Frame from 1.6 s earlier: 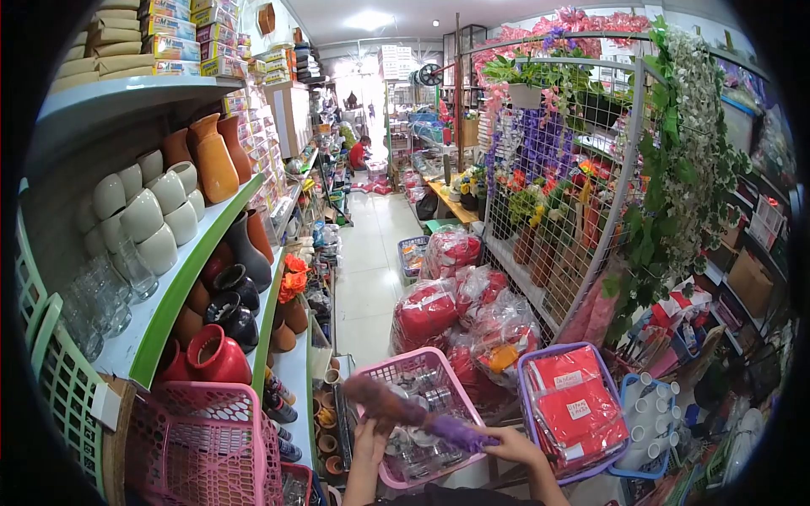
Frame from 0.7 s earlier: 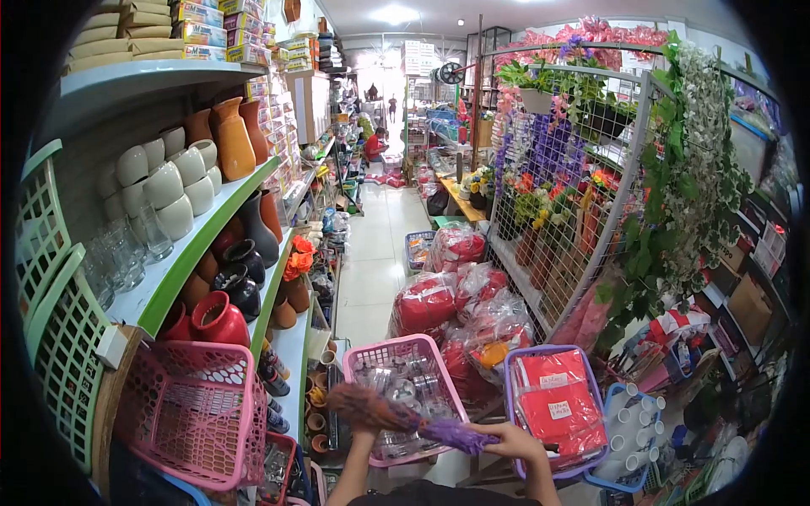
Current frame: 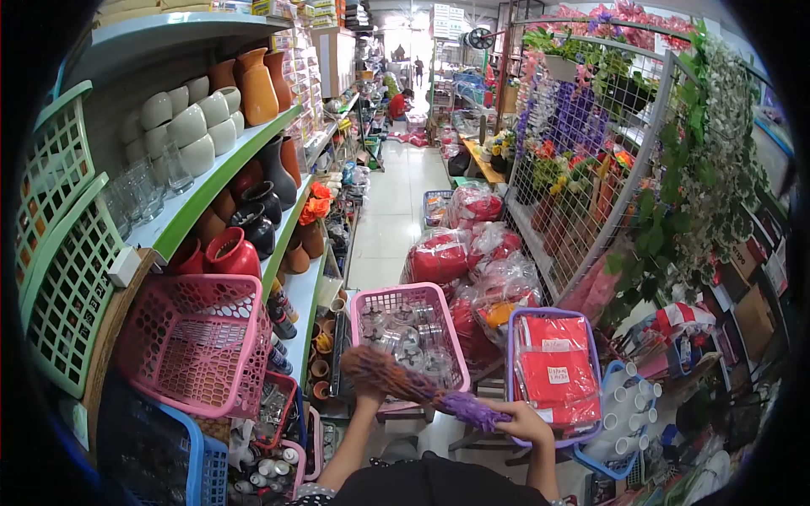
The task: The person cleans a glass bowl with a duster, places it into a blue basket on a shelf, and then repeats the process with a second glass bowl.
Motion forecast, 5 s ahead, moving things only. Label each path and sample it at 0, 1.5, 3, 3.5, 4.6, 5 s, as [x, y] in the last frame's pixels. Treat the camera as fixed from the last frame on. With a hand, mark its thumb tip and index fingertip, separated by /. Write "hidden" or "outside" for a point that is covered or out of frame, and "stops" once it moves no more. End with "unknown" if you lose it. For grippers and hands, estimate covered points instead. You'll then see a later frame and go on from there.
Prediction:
brown feather duster with purple handle: [428, 392] [421, 366] [407, 339] [398, 340] stops
clear glass bowl: hidden [365, 352] [380, 366] [386, 371] outside [145, 497]
left hand: [387, 369]/[381, 357] [348, 345]/[361, 334] [365, 377]/[379, 370] [373, 382]/[382, 373] unknown
right hand: [495, 425]/[482, 401] [479, 413]/[473, 387] [435, 378]/[434, 348] [421, 363]/[420, 349] outside/[125, 495] outside/[142, 482]

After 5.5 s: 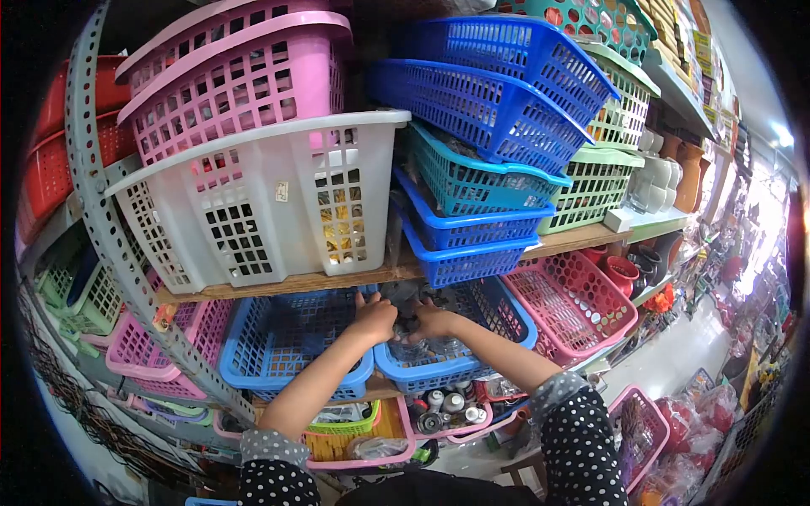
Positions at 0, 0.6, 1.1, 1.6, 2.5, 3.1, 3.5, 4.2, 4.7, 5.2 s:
brown feather duster with purple handle: [629, 439] [629, 439] [629, 439] [631, 439] [663, 468] [685, 455] [691, 424] [659, 425] [677, 431] [667, 442]
clear glass bowl: [405, 316] [430, 318] hidden hidden hidden hidden hidden hidden hidden hidden
clear glass bowl: hidden hidden hidden [630, 439] [630, 439] [644, 445] [657, 401] [649, 408] [662, 416] [661, 418]
left hand: [393, 342]/[386, 320] [514, 405]/[516, 392] [602, 450]/[606, 442] [616, 456]/[617, 450] [608, 475]/[635, 455] [646, 444]/[648, 445] [660, 383]/[674, 398] [657, 387]/[669, 399] [665, 394]/[678, 404] [666, 400]/[679, 411]
right hand: [408, 347]/[409, 307] [527, 400]/[532, 378] [632, 462]/[641, 451] [615, 473]/[630, 470] [633, 498]/[636, 498] [647, 496]/[657, 494] [657, 473]/[670, 466] [645, 480]/[655, 471] [647, 482]/[660, 475] [652, 497]/[665, 487]

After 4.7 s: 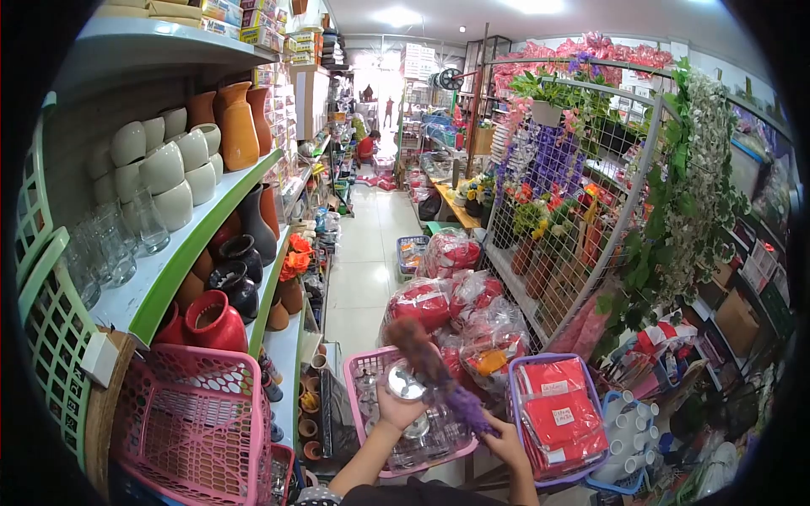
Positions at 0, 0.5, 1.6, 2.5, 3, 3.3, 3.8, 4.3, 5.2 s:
brown feather duster with purple handle: [442, 381] [445, 402] [516, 420] [539, 378] [545, 382] [524, 447] [533, 451] [542, 438] [519, 453]
clear glass bowl: [406, 381] [409, 387] [472, 432] [503, 441] [501, 441] [475, 441] [481, 443] [478, 439] [462, 436]
left hand: [383, 373]/[410, 362] [390, 384]/[419, 370] [469, 441]/[485, 421] [525, 457]/[504, 427] [487, 441]/[502, 429] [469, 439]/[487, 428] [476, 443]/[488, 428] [466, 448]/[481, 431] [488, 440]/[477, 424]
right hand: [478, 437]/[480, 414] [505, 436]/[503, 414] [554, 467]/[553, 447] [524, 444]/[530, 426] [545, 439]/[547, 427] [567, 479]/[568, 460] [575, 488]/[576, 468] [573, 485]/[575, 463] [567, 488]/[568, 467]

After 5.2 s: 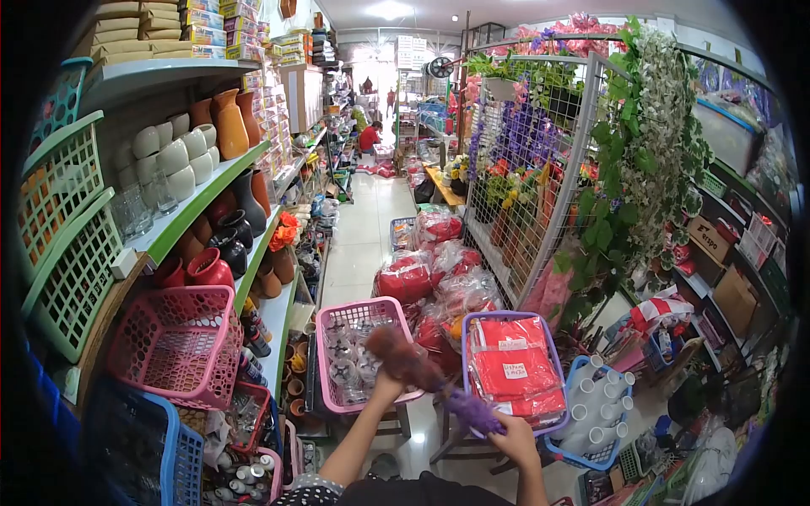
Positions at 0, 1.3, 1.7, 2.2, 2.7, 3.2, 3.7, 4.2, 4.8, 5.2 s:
brown feather duster with purple handle: [434, 381] [437, 372] [453, 355] [407, 383] [398, 386] [388, 363] [387, 311] [373, 295] [363, 335] [365, 336]
clear glass bowl: [396, 368] [400, 360] [406, 353] [384, 369] [378, 372] [371, 356] [355, 311] [344, 302] [322, 345] [325, 357]
left hand: [413, 370]/[405, 355] [411, 369]/[405, 346] [408, 369]/[402, 341] [375, 354]/[380, 343] [363, 358]/[377, 345] [352, 346]/[366, 332] [340, 309]/[353, 301] [344, 304]/[339, 293] [312, 342]/[317, 342] [313, 356]/[322, 356]
right hand: [489, 431]/[492, 409] [493, 420]/[496, 399] [493, 418]/[498, 396] [473, 423]/[474, 401] [465, 415]/[464, 396] [445, 406]/[444, 389] [421, 360]/[426, 348] [410, 343]/[411, 326] [383, 366]/[395, 353] [382, 371]/[391, 355]

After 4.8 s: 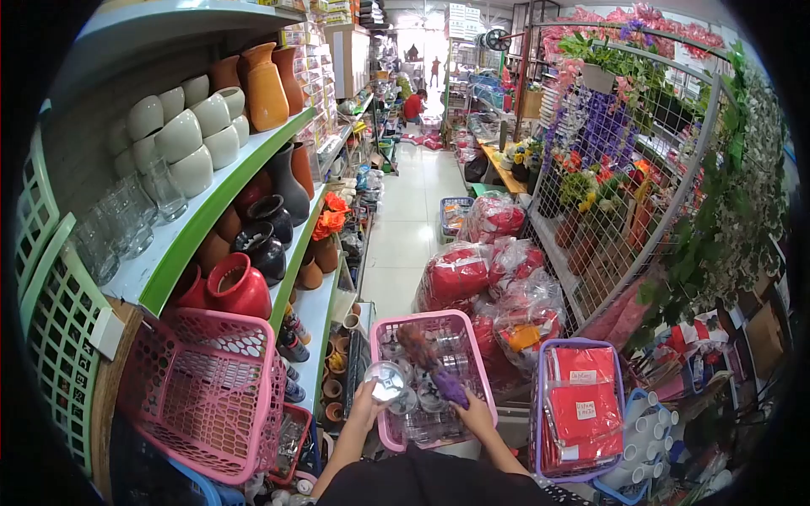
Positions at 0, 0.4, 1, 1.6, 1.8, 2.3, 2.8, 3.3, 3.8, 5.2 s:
brown feather duster with purple handle: [433, 366] [438, 371] [454, 392] [454, 392] [454, 392] [454, 392] [454, 392] [454, 392] [454, 392] [441, 358]
clear glass bowl: [385, 382] [391, 401] [404, 505] outside hidden outside hidden hidden hidden hidden
left hand: [373, 379]/[378, 375] [377, 401]/[386, 397] outside/[389, 499] outside unknown
right hand: [454, 404]/[467, 387] [454, 413]/[464, 392] [421, 498]/[409, 486] outside unknown

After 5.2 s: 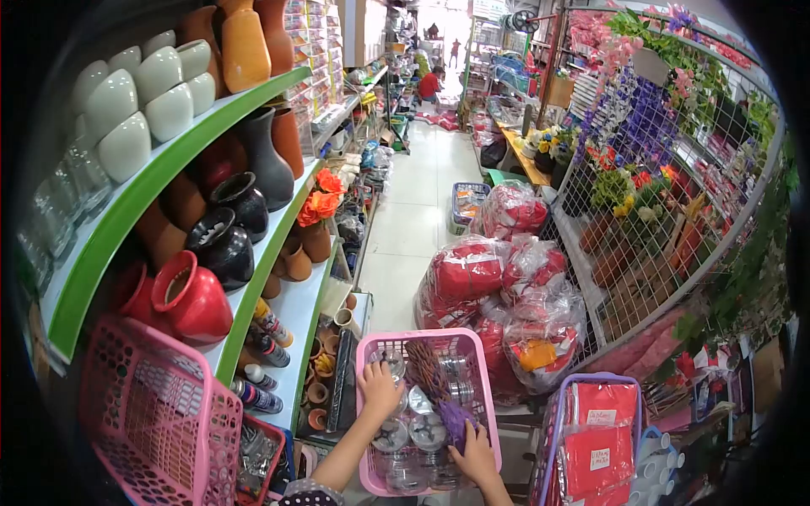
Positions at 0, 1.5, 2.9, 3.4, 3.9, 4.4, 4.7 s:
brown feather duster with purple handle: [442, 397] outside [557, 501] [556, 490] [579, 471] [535, 503] outside
clear glass bowl: [386, 366] [403, 498] outside outside outside [450, 501] [453, 501]
left hand: [401, 382]/[385, 367] [387, 486]/[412, 466] outside outside outside outside/[430, 500] outside/[431, 497]
right hand: [449, 449]/[470, 423] outside outside outside/[489, 501] outside/[529, 497] outside outside

